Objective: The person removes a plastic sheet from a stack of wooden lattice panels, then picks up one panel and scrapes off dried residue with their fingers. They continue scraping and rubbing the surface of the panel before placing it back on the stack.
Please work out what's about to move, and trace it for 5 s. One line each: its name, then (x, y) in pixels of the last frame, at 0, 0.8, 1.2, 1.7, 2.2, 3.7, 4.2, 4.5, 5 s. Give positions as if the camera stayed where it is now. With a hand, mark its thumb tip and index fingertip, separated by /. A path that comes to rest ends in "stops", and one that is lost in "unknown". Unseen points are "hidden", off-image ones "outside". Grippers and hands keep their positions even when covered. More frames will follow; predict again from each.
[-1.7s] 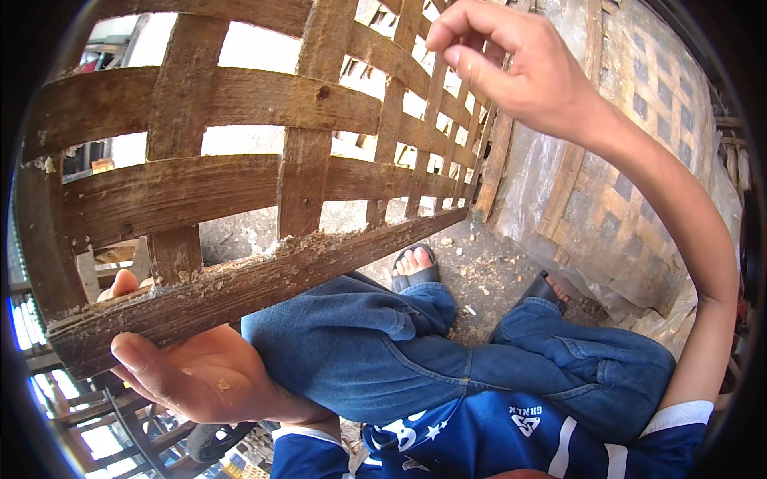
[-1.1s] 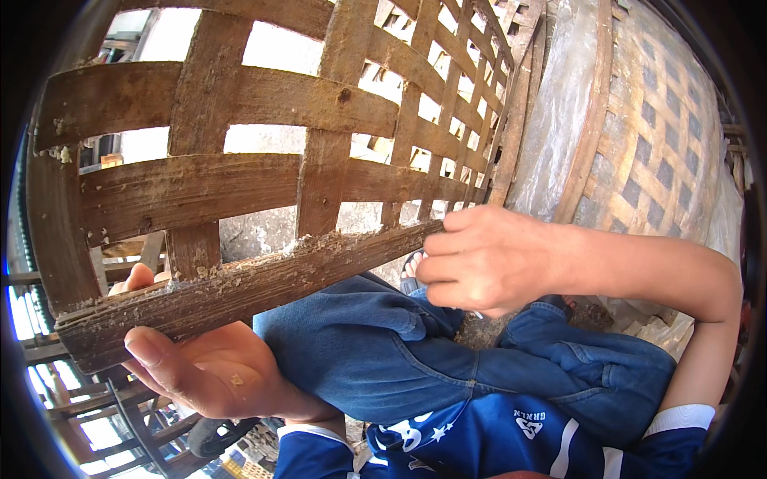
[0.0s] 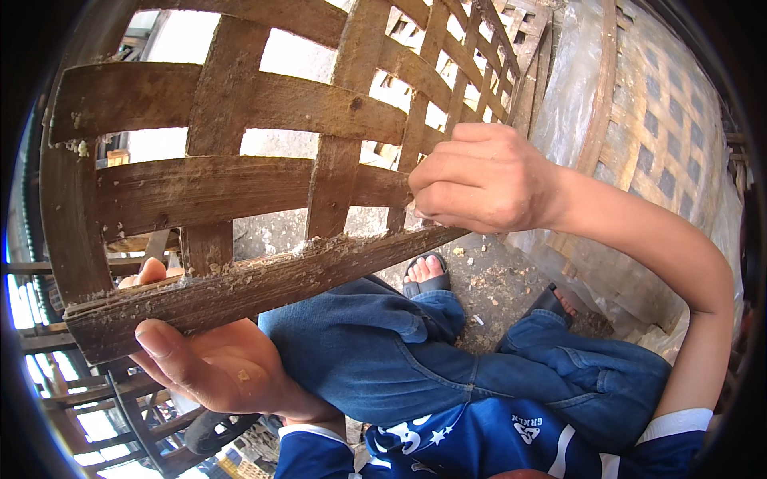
woven wooden lattice panel: (357, 102) (354, 102) (355, 103) (354, 101) (352, 100) (353, 100) (351, 101) (360, 89) (360, 73)
left hand: (131, 341)/(120, 280) (128, 341)/(121, 278) (127, 343)/(117, 280) (131, 343)/(119, 283) (129, 339)/(120, 281) (133, 339)/(119, 282) (130, 326)/(112, 277) (134, 321)/(116, 274) (135, 322)/(118, 269)
right hand: (435, 207)/(435, 201) (432, 209)/(424, 202) (454, 284)/(456, 270) (427, 228)/(438, 209) (413, 211)/(419, 200) (414, 208)/(424, 197) (430, 239)/(432, 233) (463, 261)/(467, 251) (500, 9)/outside

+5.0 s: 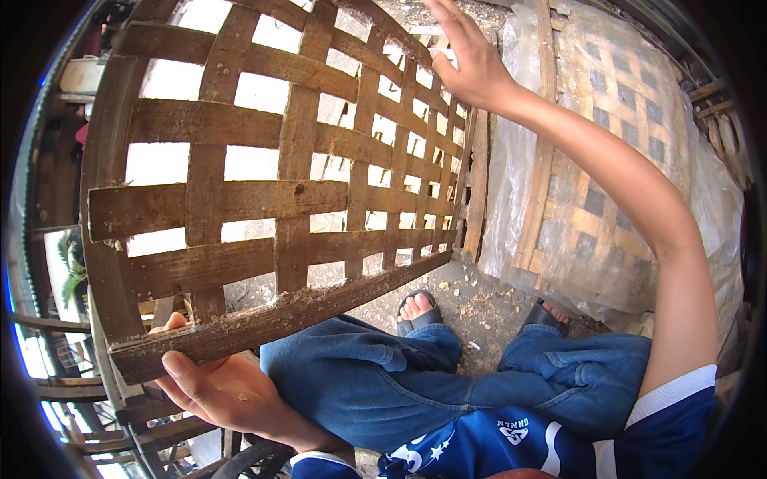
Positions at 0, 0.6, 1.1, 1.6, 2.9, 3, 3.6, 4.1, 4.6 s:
left hand: (159, 362)/(141, 323) (165, 372)/(154, 336) (173, 375)/(153, 336) (175, 366)/(157, 326) (212, 422)/(184, 353) (214, 423)/(186, 353) (224, 433)/(198, 362) (228, 446)/(179, 359) (233, 442)/(175, 368)
right hand: (432, 55)/(424, 6) (403, 69)/(372, 8) (433, 58)/(421, 7) (456, 53)/(451, 36) outside outside outside outside outside

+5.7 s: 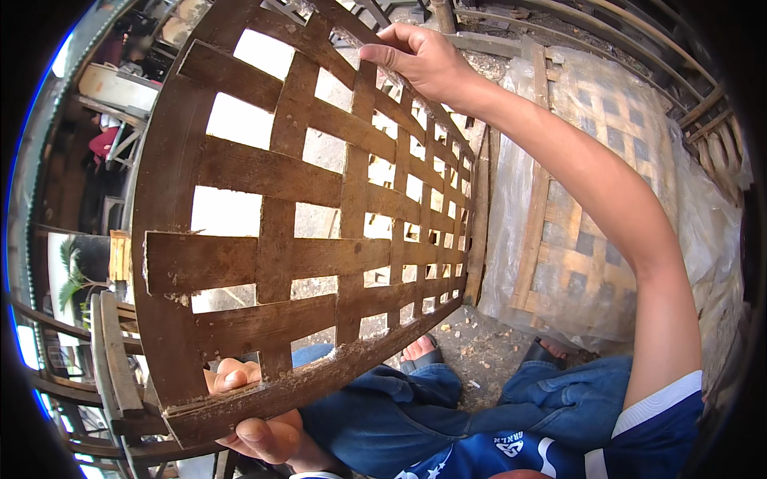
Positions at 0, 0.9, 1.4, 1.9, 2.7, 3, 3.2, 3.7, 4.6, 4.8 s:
woven wooden lattice panel: (352, 201) (353, 201) (348, 199) (351, 192) (340, 190) stops
left hand: (247, 436)/(203, 375) (252, 432)/(205, 378) (231, 437)/(218, 382) (232, 432)/(195, 379) (203, 390)/(180, 348) (204, 394)/(184, 352) (201, 391)/(182, 346) (198, 390)/(181, 349) (195, 400)/(180, 350) (200, 400)/(181, 349)
right hand: (357, 57)/(371, 55) (399, 84)/(424, 68) (399, 71)/(418, 71) (489, 42)/(483, 10) (458, 114)/(446, 65) (468, 185)/(469, 168) (458, 128)/(459, 114) (452, 109)/(452, 108) (437, 123)/(434, 96) (430, 117)/(429, 94)

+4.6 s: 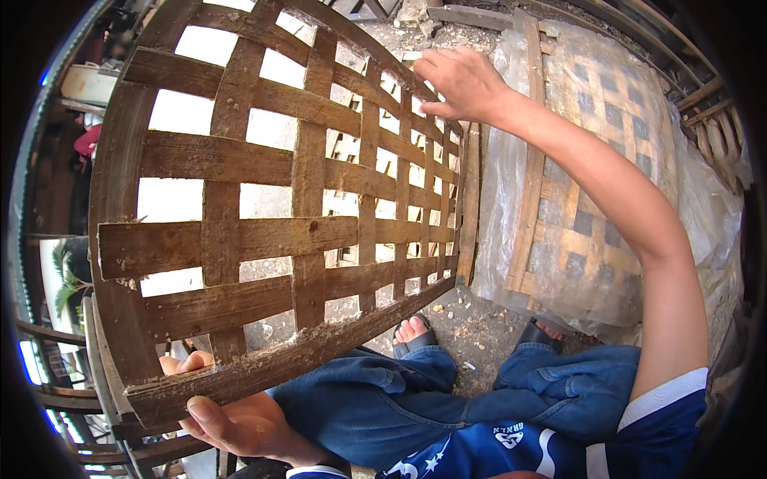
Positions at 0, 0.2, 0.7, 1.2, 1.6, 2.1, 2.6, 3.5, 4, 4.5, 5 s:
woven wooden lattice panel: (319, 180) (322, 178) (326, 181) (325, 180) (325, 176) (320, 177) (321, 176) (321, 172) (313, 180) (318, 174) (300, 186)
left hand: (183, 414)/(163, 360) (188, 414)/(165, 359) (197, 420)/(166, 360) (195, 426)/(169, 374) (194, 413)/(167, 366) (184, 402)/(166, 360) (186, 392)/(171, 351) (186, 393)/(171, 351) (200, 399)/(179, 355) (205, 395)/(188, 352) (205, 412)/(172, 362)
right hand: (427, 101)/(424, 72) (420, 94)/(419, 70) (411, 82)/(406, 80) (411, 78)/(413, 78) (437, 27)/(429, 1) (460, 124)/(436, 85) (446, 120)/(437, 82) (445, 114)/(455, 114) (466, 41)/(451, 21) (364, 35)/(388, 29) (365, 253)/(306, 194)

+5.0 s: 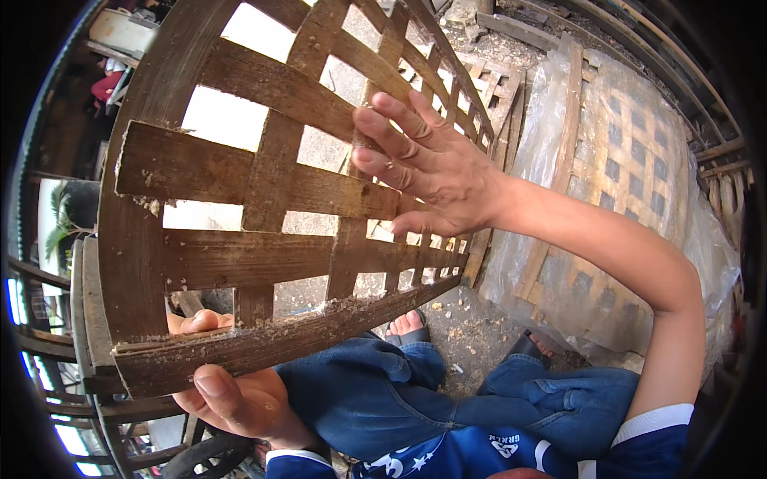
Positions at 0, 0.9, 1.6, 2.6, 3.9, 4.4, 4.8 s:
woven wooden lattice panel: (348, 150) (347, 168) (347, 176) (317, 118) (372, 91) (425, 57) (380, 30)
left hand: (199, 380)/(168, 319) (168, 350)/(143, 293) (160, 351)/(137, 293) (81, 161)/(95, 142) (221, 86)/(234, 79) (338, 87)/(332, 87) (351, 94)/(354, 104)
right hand: (391, 234)/(347, 161) (477, 82)/(500, 75) (408, 123)/(430, 47) (454, 56)/(457, 48) (466, 15)/outside outside/(507, 3) outside

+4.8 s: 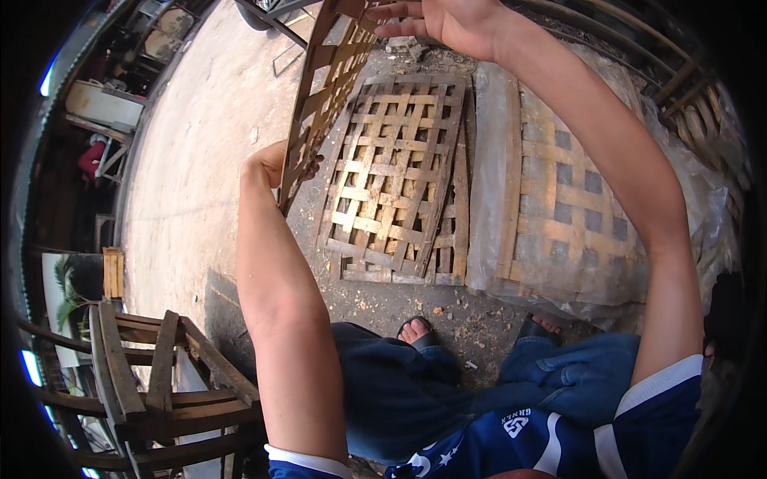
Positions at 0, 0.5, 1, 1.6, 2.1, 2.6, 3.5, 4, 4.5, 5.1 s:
woven wooden lattice panel: (326, 74) (380, 71) (478, 91) (621, 171) (572, 174) (578, 166) stops
left hand: (316, 136)/(321, 143) (303, 96)/(267, 72) (337, 64)/(303, 38) (601, 124)/(576, 53) (512, 145)/(507, 120) (497, 124)/(496, 104) (532, 184)/(519, 120) (536, 189)/(521, 126) (536, 184)/(523, 123) (414, 120)/(413, 96)
right hand: outside (466, 18)/(456, 48) (589, 49)/(577, 68) (693, 170)/(682, 179) (651, 193)/(662, 204) (574, 182)/(571, 159) (524, 76)/(529, 69) (523, 81)/(527, 79) (530, 90)/(531, 87) (467, 189)/(441, 171)

